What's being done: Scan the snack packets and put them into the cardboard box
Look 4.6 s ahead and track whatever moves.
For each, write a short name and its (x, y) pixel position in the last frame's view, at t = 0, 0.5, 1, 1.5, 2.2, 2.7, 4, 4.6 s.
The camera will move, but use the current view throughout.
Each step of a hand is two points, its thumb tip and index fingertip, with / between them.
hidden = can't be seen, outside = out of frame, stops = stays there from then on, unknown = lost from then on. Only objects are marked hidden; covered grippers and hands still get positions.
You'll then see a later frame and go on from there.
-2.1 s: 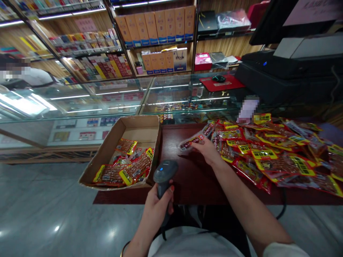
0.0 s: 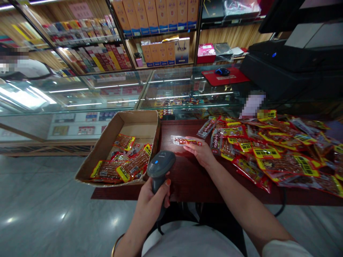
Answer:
gray handheld barcode scanner: (160, 172) (160, 172) (160, 175) (165, 174) (164, 177) (168, 176) (159, 179) (166, 178)
clear narrow snack packet: (186, 141) (186, 142) (137, 155) stops
clear narrow snack packet: (215, 139) (215, 139) (215, 139) (211, 136) (191, 154) (191, 153) (144, 161) (144, 161)
clear narrow snack packet: (206, 128) (206, 128) (206, 128) (206, 128) (206, 128) (206, 128) (201, 129) (189, 149)
left hand: (171, 179)/(168, 176) (170, 178)/(167, 177) (171, 181)/(168, 179) (173, 183)/(171, 181) (173, 187)/(170, 186) (176, 187)/(173, 185) (168, 188)/(166, 185) (174, 189)/(169, 194)
right hand: (187, 143)/(187, 138) (187, 143)/(187, 138) (166, 133)/(166, 126) (209, 141)/(215, 129) (192, 152)/(188, 150) (193, 152)/(189, 149) (205, 130)/(198, 125) (193, 150)/(187, 146)

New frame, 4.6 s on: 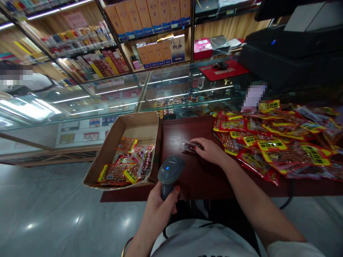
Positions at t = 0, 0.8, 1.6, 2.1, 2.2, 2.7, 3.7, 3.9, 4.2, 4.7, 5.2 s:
gray handheld barcode scanner: (170, 177) (172, 175) (171, 174) (165, 175) (167, 174) (168, 176) (176, 172) (178, 172) (179, 173) (177, 173) (170, 174)
clear narrow snack packet: (191, 147) (190, 148) (178, 142) (113, 175) stops
small red snack packet: hidden hidden hidden hidden hidden (208, 128) (199, 136) (197, 137) (197, 136) (195, 135) (135, 154)
left hand: (179, 188)/(174, 193) (180, 184)/(177, 183) (179, 181)/(177, 179) (173, 182)/(171, 180) (175, 182)/(173, 179) (178, 184)/(175, 181) (185, 183)/(181, 188) (187, 185)/(183, 188) (187, 186)/(184, 188) (185, 184)/(182, 184) (179, 184)/(176, 182)
right hand: (195, 148)/(189, 144) (195, 147)/(190, 145) (179, 140)/(175, 137) (210, 124)/(205, 119) (228, 124)/(223, 118) (210, 133)/(206, 127) (198, 135)/(198, 135) (197, 136)/(197, 137) (197, 136)/(196, 136) (198, 136)/(197, 135) (156, 124)/(154, 121)

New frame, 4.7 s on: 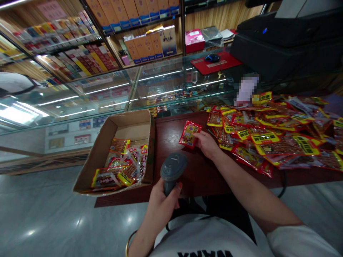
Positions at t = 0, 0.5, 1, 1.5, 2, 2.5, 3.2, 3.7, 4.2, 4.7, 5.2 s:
gray handheld barcode scanner: (173, 173) (166, 175) (169, 176) (166, 175) (168, 172) (166, 174) (168, 172) (166, 173) (166, 173) stops
small red snack packet: (190, 133) (126, 158) (126, 158) (126, 158) (126, 158) (126, 158) (126, 158) (126, 158) (126, 158) (126, 158) hidden
yellow-edged spicy strip packet: (215, 117) (215, 117) (214, 121) (186, 136) (186, 140) (177, 143) (192, 137) (189, 137) (189, 138) (158, 138) (134, 163)
left hand: (181, 184)/(179, 184) (175, 185)/(173, 182) (178, 187)/(176, 183) (176, 183)/(173, 180) (179, 181)/(176, 179) (176, 183)/(174, 180) (178, 182)/(175, 181) (176, 180)/(174, 178) (176, 181)/(173, 179) (170, 180)/(169, 178) (172, 182)/(171, 179)
right hand: (193, 134)/(192, 133) (148, 124)/(146, 121) (212, 128)/(209, 122) (197, 132)/(196, 130) (195, 143)/(190, 141) (181, 149)/(180, 135) (189, 141)/(192, 138) (189, 142)/(190, 136) (189, 141)/(189, 132) (159, 142)/(157, 138) (216, 127)/(218, 120)

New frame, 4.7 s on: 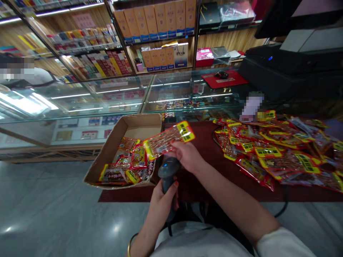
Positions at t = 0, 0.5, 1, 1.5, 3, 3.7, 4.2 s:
gray handheld barcode scanner: (168, 173) (170, 174) (169, 174) (168, 174) (181, 180) (174, 178) (175, 177)
yellow-edged spicy strip packet: (168, 140) (145, 160) stops
yellow-edged spicy strip packet: (225, 144) (225, 141) (210, 142) (194, 157) (202, 155) (158, 145) (124, 158)
left hand: (177, 181)/(174, 180) (179, 183)/(176, 181) (179, 181)/(176, 179) (178, 181)/(175, 180) (187, 192)/(184, 194) (183, 185)/(180, 184) (183, 185)/(180, 184)
right hand: (170, 143)/(168, 139) (222, 136)/(224, 130) (217, 148)/(215, 146) (193, 154)/(198, 144) (202, 151)/(195, 145) (163, 137)/(158, 129) (222, 132)/(220, 126)

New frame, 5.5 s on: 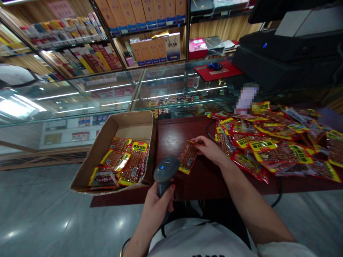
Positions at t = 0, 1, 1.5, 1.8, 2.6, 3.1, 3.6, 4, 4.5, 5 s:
yellow-edged spicy strip packet: (188, 156) (188, 141) (188, 141) (168, 134) (128, 160) stops
clear snack packet with dark red filling: hidden hidden hidden hidden hidden (211, 124) (192, 143) (194, 142) (191, 148) (190, 140)
right hand: (193, 146)/(194, 143) (191, 139)/(194, 137) (192, 138)/(195, 135) (173, 131)/(177, 118) (216, 120)/(214, 119) (213, 124)/(213, 119) (192, 140)/(190, 136) (195, 143)/(195, 142) (192, 148)/(189, 142) (192, 141)/(192, 136)

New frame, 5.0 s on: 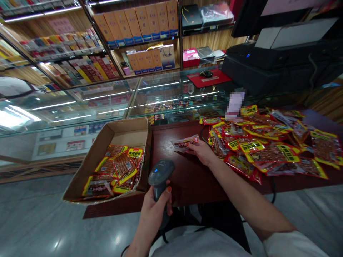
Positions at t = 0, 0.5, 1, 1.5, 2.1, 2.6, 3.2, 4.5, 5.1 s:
gray handheld barcode scanner: (161, 180) (161, 178) (159, 177) (156, 179) (158, 179) (158, 179) (157, 178) (165, 182) (170, 183)
clear snack packet with dark red filling: (185, 144) (183, 143) (182, 145) (182, 146) (180, 141) (128, 177) stops
small red snack packet: (210, 121) (210, 121) (210, 121) (210, 121) (210, 121) (206, 121) (182, 140) (190, 150) (190, 149)
left hand: (170, 186)/(168, 184) (171, 184)/(169, 182) (168, 183)/(166, 181) (166, 185)/(165, 183) (166, 184)/(165, 181) (164, 184)/(165, 182) (165, 182)/(165, 182) (172, 194)/(169, 198) (178, 197)/(174, 199)
right hand: (186, 145)/(186, 141) (186, 144)/(188, 141) (188, 145)/(190, 141) (187, 145)/(189, 141) (182, 143)/(183, 138) (202, 124)/(201, 120) (193, 145)/(184, 143) (193, 148)/(192, 137) (191, 145)/(190, 136)

